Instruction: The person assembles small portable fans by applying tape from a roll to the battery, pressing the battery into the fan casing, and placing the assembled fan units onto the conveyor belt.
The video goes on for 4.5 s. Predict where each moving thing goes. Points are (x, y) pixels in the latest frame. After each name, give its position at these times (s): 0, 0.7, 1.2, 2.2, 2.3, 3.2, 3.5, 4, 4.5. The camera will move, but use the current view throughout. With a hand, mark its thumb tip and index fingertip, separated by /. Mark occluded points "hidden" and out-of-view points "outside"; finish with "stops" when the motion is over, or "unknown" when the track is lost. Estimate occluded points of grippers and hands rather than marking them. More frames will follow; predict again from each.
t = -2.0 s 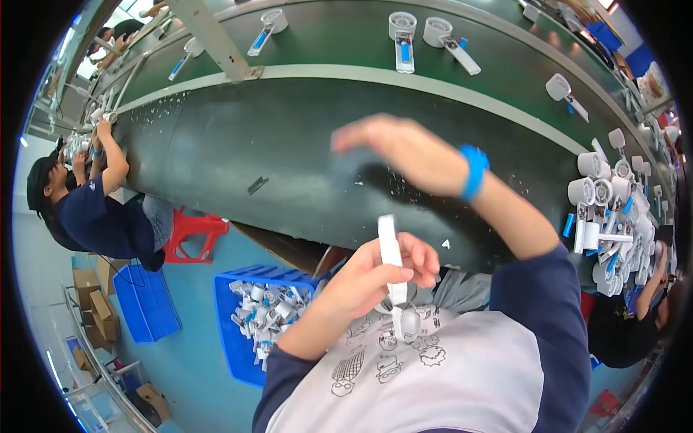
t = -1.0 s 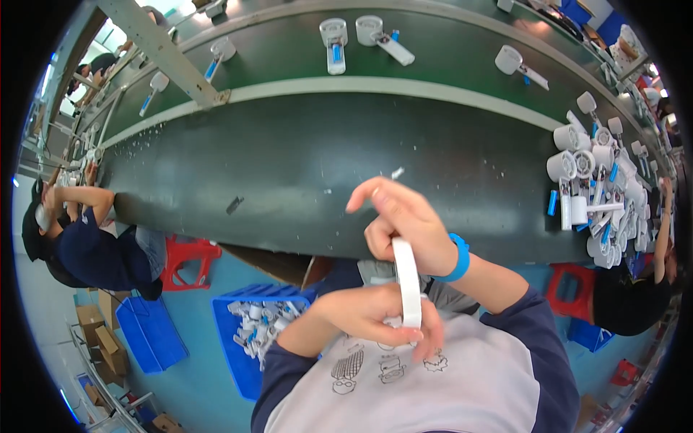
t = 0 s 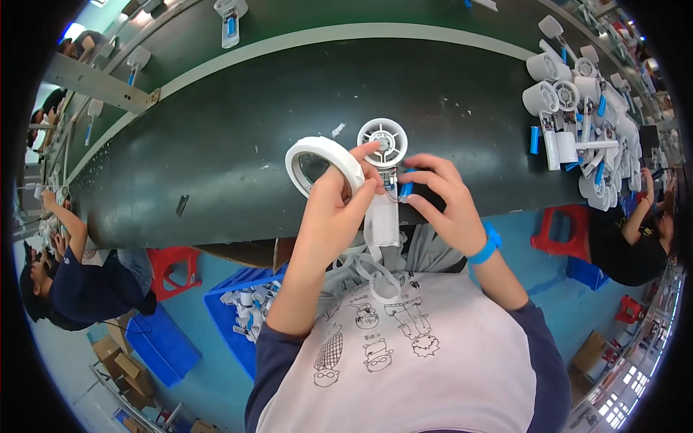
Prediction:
white tape roll: (324, 170) (316, 205) (339, 240) (328, 246) (347, 255) (344, 266) (358, 279) (358, 262) (357, 262)
white portable fan casing: (382, 173) (386, 178) (384, 187) (376, 190) (376, 189) (371, 207) (384, 192) stops
blue cylindrical battery: (407, 184) (428, 212) (384, 243) (380, 233) (373, 230) (372, 250) (403, 214) (402, 242) (392, 227)
left hand: (371, 184)/(375, 150) (365, 217)/(368, 178) (376, 258)/(395, 237) (367, 273)/(379, 260) (381, 285)/(388, 279) (380, 298)/(379, 287) (384, 299)/(393, 293) (384, 281)/(402, 261) (380, 278)/(402, 260)
right hand: (421, 191)/(415, 164) (426, 207)/(423, 186) (425, 243)/(415, 221) (406, 273)/(391, 212) (401, 272)/(388, 211) (403, 284)/(378, 246) (398, 252)/(412, 214) (424, 261)/(410, 231) (416, 247)/(399, 214)

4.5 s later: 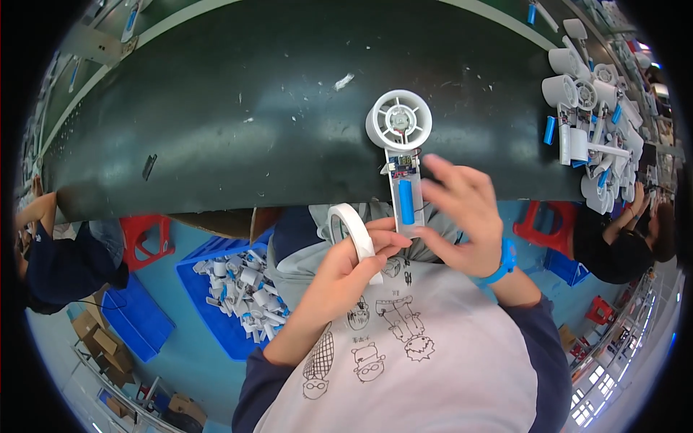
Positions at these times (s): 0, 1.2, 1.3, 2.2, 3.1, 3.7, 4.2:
white tape roll: (351, 238) (396, 247) (409, 263) (290, 215) (330, 143) (312, 194) (338, 177)
white portable fan casing: (402, 156) outside stops
white portable fan casing: hidden outside outside outside (413, 115) (401, 113) (404, 123)
blue cylindrical battery: (406, 202) outside stops
blue cylindrical battery: hidden outside outside outside (454, 132) (411, 165) (407, 167)
left hand: (378, 259)/(404, 241) (404, 322)/(414, 319) (425, 332)/(435, 319) (334, 270)/(344, 265) (382, 170)/(393, 134) (365, 219)/(381, 195) (388, 211)/(403, 185)
right hand: (421, 227)/(411, 188) (342, 65)/(273, 96) (353, 81)/(287, 116) outside (448, 147)/(444, 120) (406, 168)/(414, 149) (426, 150)/(413, 150)

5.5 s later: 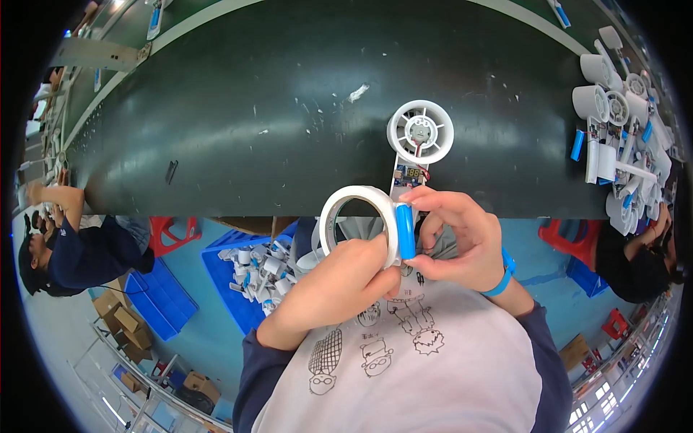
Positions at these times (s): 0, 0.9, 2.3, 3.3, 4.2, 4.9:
white tape roll: (358, 225) (334, 248) (324, 232) (366, 244) (314, 228) (371, 211)
white portable fan casing: (413, 165) (433, 184) outside outside stops
white portable fan casing: outside outside outside outside (407, 114) (401, 127)
blue cylindrical battery: (405, 231) (443, 233) outside outside stops
blue cylindrical battery: outside outside outside outside (424, 173) (435, 186)
left hand: (393, 271)/(401, 263) (372, 276)/(386, 260) (373, 256)/(386, 253) (381, 310)/(409, 303) (355, 261)/(365, 253) (424, 238)/(430, 198)
right hand: (414, 261)/(415, 206) (431, 255)/(476, 231) outside (331, 92)/(302, 120) (454, 162)/(445, 102) (440, 197)/(447, 182)

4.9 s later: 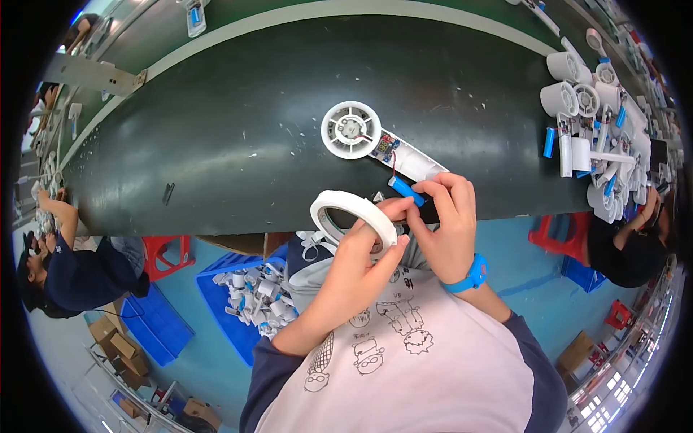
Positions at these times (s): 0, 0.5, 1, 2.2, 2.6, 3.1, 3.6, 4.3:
white tape roll: (353, 222) (327, 218) (350, 238) (329, 256) (350, 251) (347, 253) (345, 249) (306, 240)
white portable fan casing: (380, 144) (379, 158) (382, 154) (396, 170) (391, 176) (390, 179) (384, 176) outside
blue cylindrical battery: (407, 192) (392, 214) (384, 208) (405, 215) (399, 229) (390, 224) (389, 217) (204, 1)
left hand: (404, 243)/(408, 206) (377, 233)/(392, 212) (387, 273)/(404, 266) (363, 282)/(383, 262) (386, 275)/(405, 257) (384, 281)/(404, 266) (382, 275)/(403, 257) (311, 235)/(339, 237)
right hand: (418, 206)/(423, 190) (414, 227)/(423, 219) (411, 248)/(434, 187) (404, 247)/(447, 225) (416, 254)/(427, 227) (416, 247)/(408, 218) (395, 223)/(395, 183) (269, 149)/(248, 156)

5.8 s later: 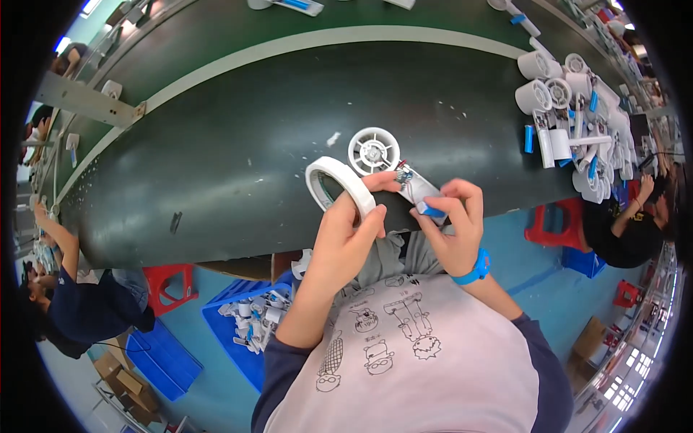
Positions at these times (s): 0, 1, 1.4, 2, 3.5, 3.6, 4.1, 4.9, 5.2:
white tape roll: (339, 188) (356, 253) (362, 258) (379, 269) (324, 235) (332, 237) (381, 269) (269, 248) (308, 202)
white portable fan casing: (398, 173) (394, 190) (394, 190) (399, 195) outside outside stops
white portable fan casing: (401, 3) (401, 3) (401, 3) (401, 3) (401, 3) (401, 3) (401, 3) (277, 45) (366, 168)
blue cylindrical battery: (433, 209) (408, 235) (393, 245) (423, 241) outside outside stops
blue cylindrical battery: outside outside outside outside outside outside (270, 8) (276, 29) (402, 172)
left hand: (377, 211)/(390, 180) (387, 287)/(397, 276) (400, 286)/(407, 280) (403, 297)/(422, 264) (364, 261)/(377, 234) (354, 246)/(369, 217) (406, 333)/(445, 312) (304, 261)/(312, 249) (355, 207)/(358, 172)
right hand: (425, 210)/(440, 189) (415, 274)/(411, 210) (410, 279)/(393, 243) (423, 274)/(443, 220) outside (290, 83)/(276, 75) (333, 171)/(320, 184) (314, 68)/(308, 28) (416, 212)/(414, 161)

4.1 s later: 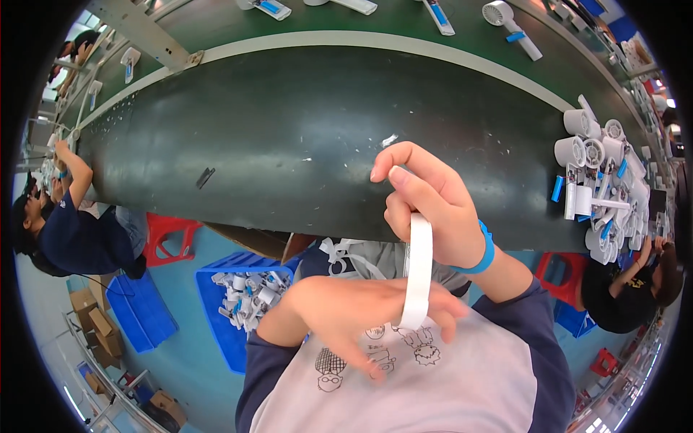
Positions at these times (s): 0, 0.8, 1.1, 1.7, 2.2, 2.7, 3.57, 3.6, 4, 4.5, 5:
white tape roll: (417, 271) (302, 228) (350, 193) (371, 229) (371, 234) (378, 254) (373, 265) (374, 265) (367, 261) (376, 251) (446, 271)
white portable fan casing: (346, 3) (351, 37) (414, 175) (424, 187) (419, 194) (419, 194) (426, 199) (427, 199) (424, 198) (482, 27) (489, 31)
blue cylindrical battery: (361, 1) (361, 22) (447, 188) (451, 236) (428, 250) (419, 246) (433, 244) (432, 244) (425, 235) (481, 40) (490, 38)
left hand: (421, 337)/(461, 323) (334, 249)/(345, 239) (393, 209)/(404, 178) (405, 259)/(421, 236) (399, 265)/(424, 249) (411, 290)/(418, 290) (406, 288)/(426, 271) (405, 288)/(425, 272) (400, 285)/(420, 272) (409, 286)/(426, 282) (428, 342)/(439, 332)
right hand: (395, 170)/(378, 178) (380, 69)/(385, 30) (444, 229)/(455, 181) (452, 220)/(454, 223) (427, 279)/(427, 230) (420, 279)/(413, 238) (438, 272)/(439, 237) (439, 271)/(437, 237) (437, 251)/(445, 205) (480, 36)/(484, 34) (438, 166)/(412, 162)

